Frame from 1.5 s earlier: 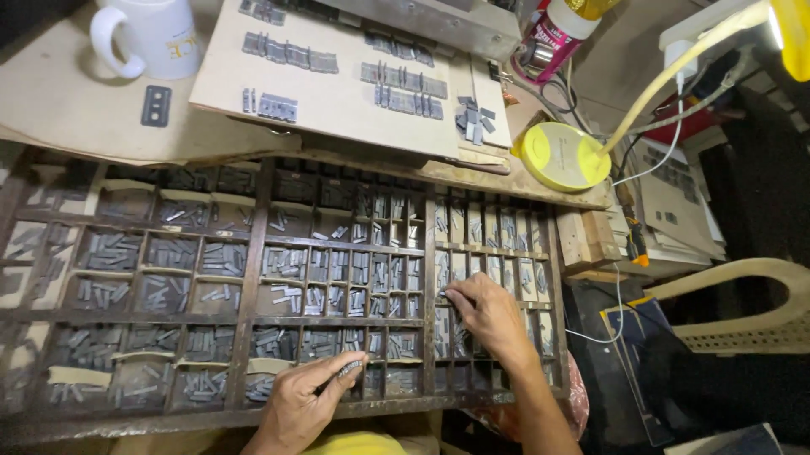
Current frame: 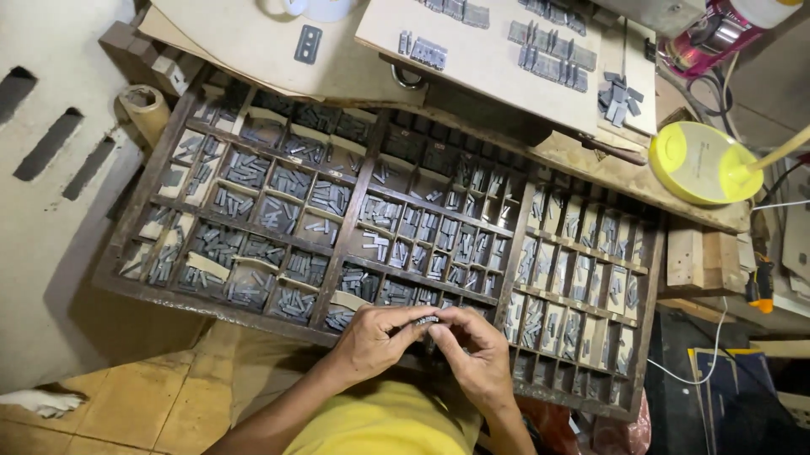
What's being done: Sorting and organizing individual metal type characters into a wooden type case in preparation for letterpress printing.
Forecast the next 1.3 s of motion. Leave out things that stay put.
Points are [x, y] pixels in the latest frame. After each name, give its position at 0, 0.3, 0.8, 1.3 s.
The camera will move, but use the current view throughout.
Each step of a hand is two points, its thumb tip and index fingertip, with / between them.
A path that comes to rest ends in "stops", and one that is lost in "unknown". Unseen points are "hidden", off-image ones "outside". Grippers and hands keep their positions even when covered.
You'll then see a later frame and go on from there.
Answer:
row of metal type pieces: [427, 321] [427, 323] [407, 299] [413, 308]
left hand: [428, 329]/[438, 306] [430, 331]/[440, 309] [417, 307]/[423, 299] [419, 318]/[428, 306]
right hand: [435, 330]/[433, 312] [439, 325]/[436, 322] [622, 311]/[619, 306] [584, 315]/[604, 302]

